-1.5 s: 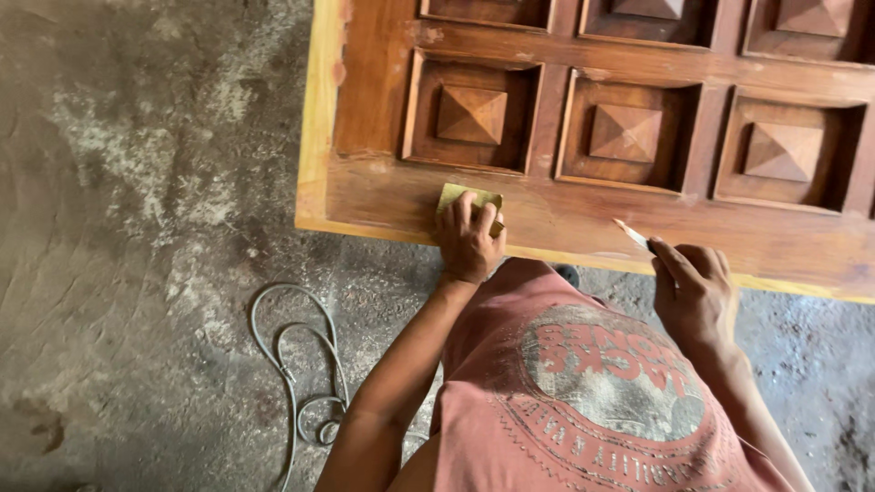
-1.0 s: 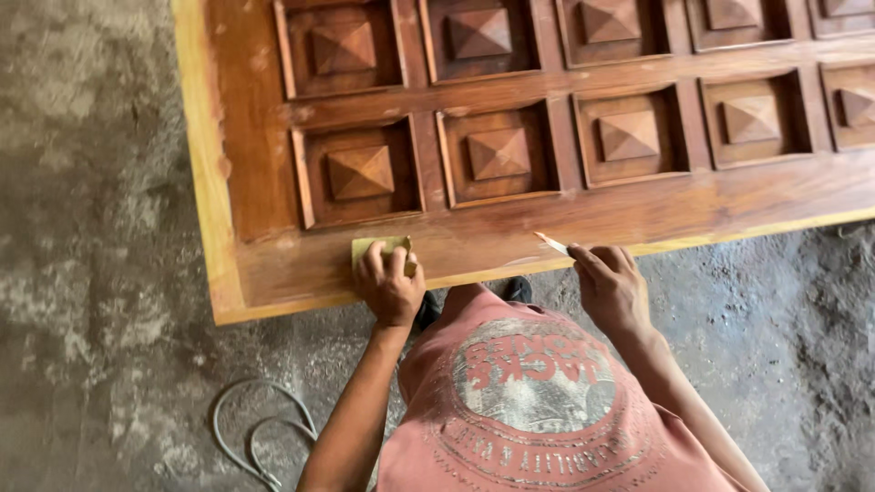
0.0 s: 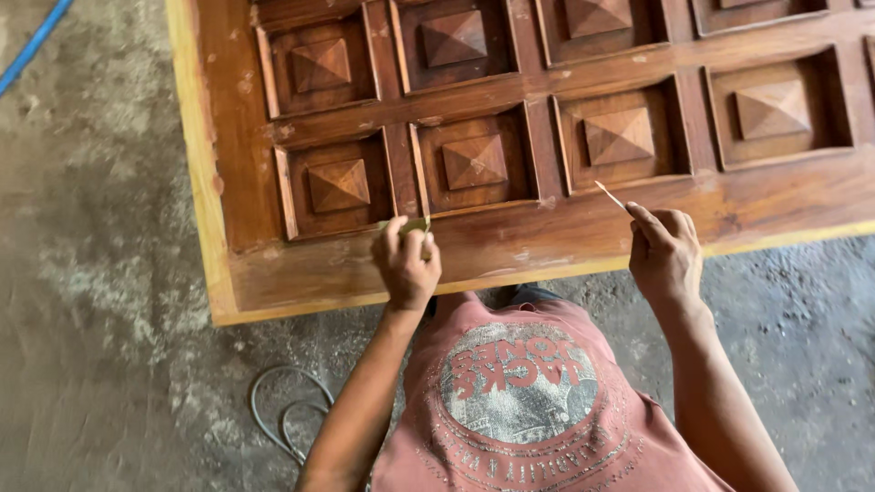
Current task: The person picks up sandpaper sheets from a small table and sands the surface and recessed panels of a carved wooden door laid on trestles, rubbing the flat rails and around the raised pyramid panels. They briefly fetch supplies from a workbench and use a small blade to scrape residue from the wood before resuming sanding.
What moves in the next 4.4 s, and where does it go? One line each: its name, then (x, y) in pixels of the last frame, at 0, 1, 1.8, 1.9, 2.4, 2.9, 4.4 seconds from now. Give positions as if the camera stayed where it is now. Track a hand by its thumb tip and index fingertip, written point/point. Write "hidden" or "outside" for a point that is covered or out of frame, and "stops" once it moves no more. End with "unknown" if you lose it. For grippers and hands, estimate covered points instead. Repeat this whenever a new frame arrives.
small scraping blade: (614, 198) (708, 176) (599, 116) (599, 110) (604, 107) (616, 88) hidden
flat yellow sandpaper sheet: (414, 227) (391, 256) (405, 253) (404, 254) (404, 254) (403, 253) hidden
left hand: (429, 236)/(420, 238) (428, 240)/(419, 231) (439, 229)/(427, 223) (439, 231)/(427, 224) (440, 231)/(426, 224) (439, 232)/(426, 224) (442, 229)/(431, 220)
right hand: (636, 224)/(629, 208) (730, 201)/(724, 186) (628, 118)/(615, 115) (628, 113)/(615, 110) (633, 108)/(624, 109) (646, 103)/(630, 99) unknown

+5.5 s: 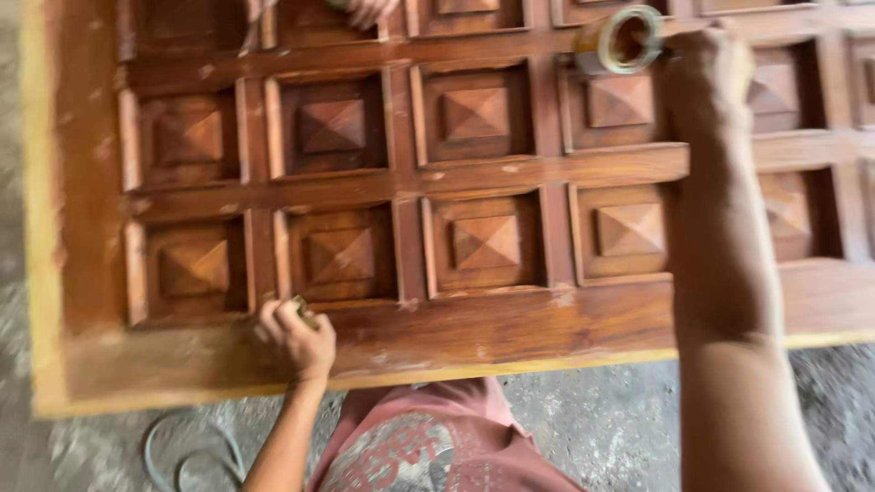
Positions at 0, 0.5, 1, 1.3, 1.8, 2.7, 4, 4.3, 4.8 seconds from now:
small scraping blade: hidden (656, 109) (644, 311) (652, 344) (681, 335) (674, 413) (724, 374) (804, 456) outside
small yellow tin can: (619, 41) (619, 41) (619, 41) (619, 41) (619, 41) (608, 27) (600, 100) (600, 100) hidden
flat yellow sandpaper sheet: hidden hidden hidden (466, 270) (515, 258) (522, 293) (525, 279) (633, 251) outside
right hand: (664, 58)/(665, 51) (683, 135)/(666, 122) (647, 335)/(645, 325) (654, 376)/(652, 365) (685, 365)/(682, 347) (678, 439)/(682, 433) (726, 401)/(729, 393) (801, 484)/(804, 475) outside

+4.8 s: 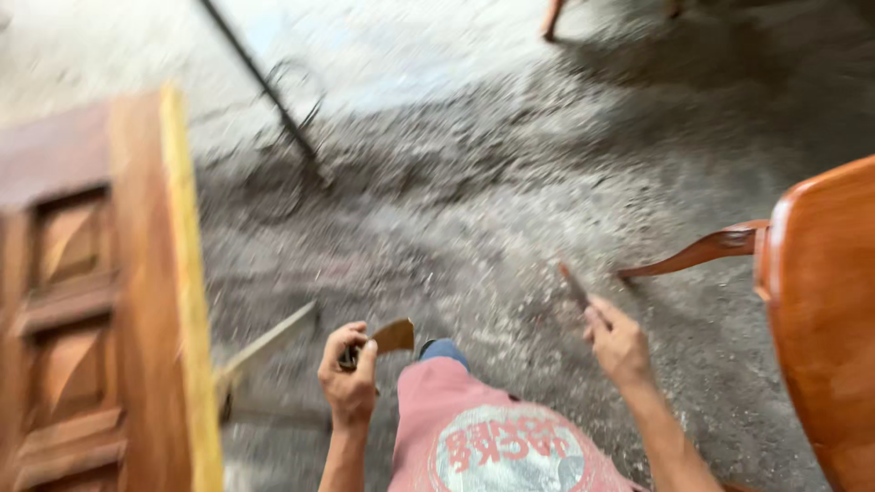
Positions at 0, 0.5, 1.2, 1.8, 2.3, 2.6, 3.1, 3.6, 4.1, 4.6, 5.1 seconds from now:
small scraping blade: (577, 290) (706, 176) (822, 35) outside hidden hidden hidden hidden hidden hidden hidden
flat yellow sandpaper sheet: (391, 336) (508, 166) (714, 25) outside outside outside outside (658, 28) (541, 197) (484, 358) (358, 357)
folded sandpaper piece: hidden hidden hidden hidden hidden hidden outside (719, 58) (674, 286) (631, 439) outside
left hand: (367, 345)/(362, 340) (497, 152)/(495, 148) (716, 1)/outside outside outside outside outside (720, 59)/(704, 52) (693, 288)/(660, 311) (648, 444)/(619, 468) outside
right hand: (590, 312)/(588, 299) (708, 203)/(706, 201) (829, 52)/(826, 53) outside outside unknown

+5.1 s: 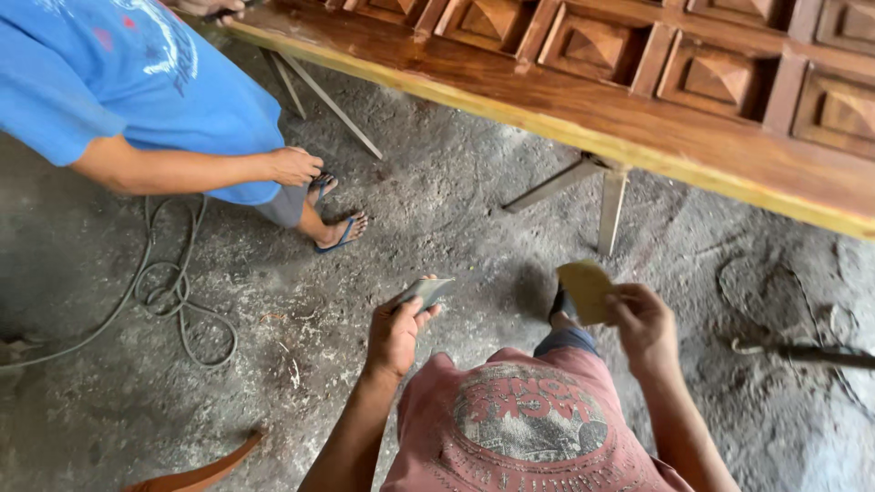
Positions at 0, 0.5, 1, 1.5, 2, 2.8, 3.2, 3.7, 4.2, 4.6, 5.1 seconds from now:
flat yellow sandpaper sheet: (588, 291) (656, 87) (626, 54) stops
folded sandpaper piece: (424, 292) (535, 215) (516, 109) (569, 144) (550, 142) (581, 141) (551, 139) (438, 120) (464, 131) (505, 135) (453, 90)
left hand: (416, 305)/(425, 288) (526, 213)/(520, 201) (521, 103)/(509, 85) (602, 161)/(608, 138) (561, 163)/(577, 140) (584, 147)/(595, 126) (522, 122)/(533, 92) (480, 128)/(477, 106) (479, 122)/(473, 110) (502, 130)/(502, 118) (501, 100)/(497, 94)
right hand: (612, 299)/(610, 291) (664, 103)/(661, 105) (679, 105)/(696, 76) (679, 105)/(697, 79) (681, 103)/(700, 76) (680, 103)/(695, 75) (682, 101)/(696, 74) (679, 108)/(696, 80) (681, 102)/(698, 75) (680, 107)/(696, 80) (681, 112)/(696, 82)

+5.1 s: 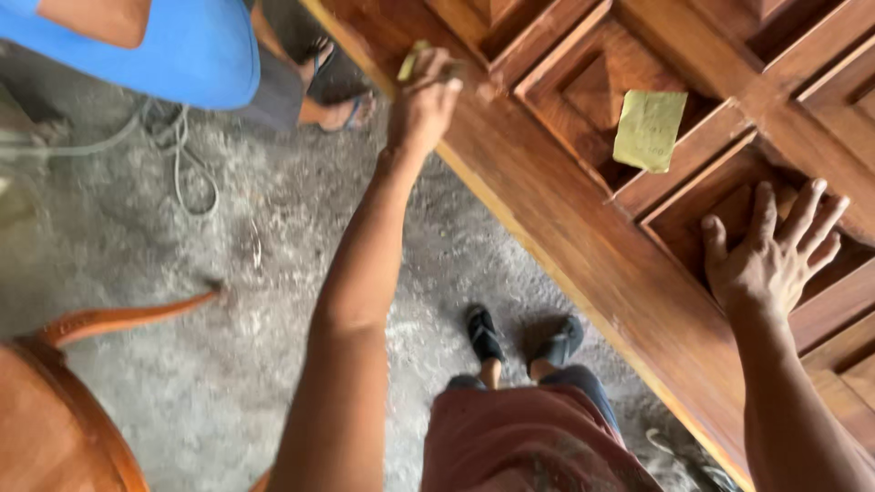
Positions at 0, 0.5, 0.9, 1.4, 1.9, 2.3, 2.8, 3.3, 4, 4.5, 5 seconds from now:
flat yellow sandpaper sheet: (649, 130) (649, 130) (649, 130) (649, 130) (649, 130) (649, 130) (584, 231) (519, 403) (678, 483) hidden hidden
folded sandpaper piece: (417, 63) (480, 102) (506, 124) (430, 62) (522, 278) (363, 286) (407, 299) (477, 356) (629, 428) hidden hidden
left hand: (481, 99)/(480, 88) (488, 107)/(491, 72) (497, 113)/(503, 86) (479, 82)/(480, 35) (533, 286)/(538, 272) (373, 293)/(368, 277) (398, 295)/(400, 292) (466, 336)/(473, 322) (630, 436)/(646, 408) (728, 383)/(715, 366) (800, 400)/(791, 385)
right hand: (707, 224)/(767, 186) (708, 220)/(768, 184) (704, 223)/(765, 188) (708, 217)/(769, 181) (709, 214)/(768, 175) (682, 161)/(725, 140) (605, 217)/(613, 208) (546, 381)/(553, 367) outside (857, 465)/outside outside

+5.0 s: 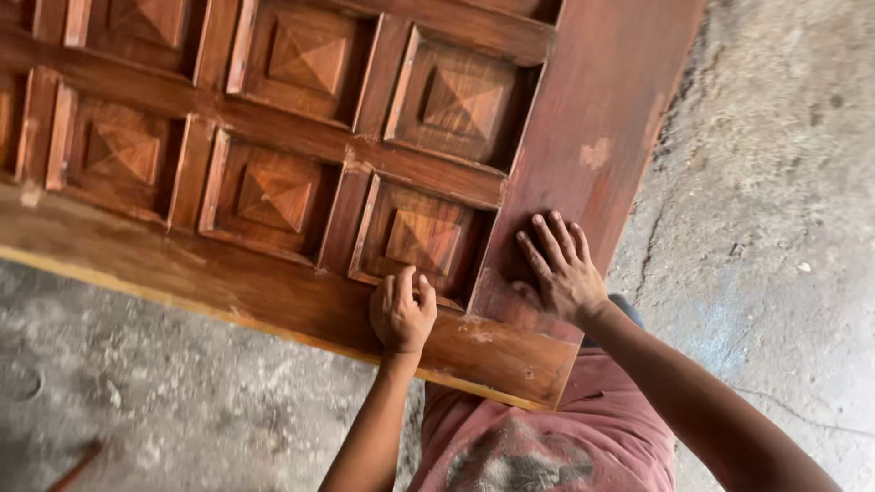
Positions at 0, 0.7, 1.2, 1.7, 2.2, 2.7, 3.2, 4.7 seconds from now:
carved wooden door: (342, 157) (342, 157) (342, 157) (342, 157) (342, 157) (342, 157) (342, 157) outside
left hand: (421, 276)/(412, 269) (421, 273)/(410, 267) (403, 264)/(392, 264) (525, 343)/(522, 340) (525, 350)/(520, 336) (517, 349)/(496, 333) (519, 365)/(496, 350) unknown
right hand: (517, 283)/(525, 232) (517, 281)/(521, 233) (504, 289)/(497, 234) (590, 156)/(568, 130) outside outside outside outside

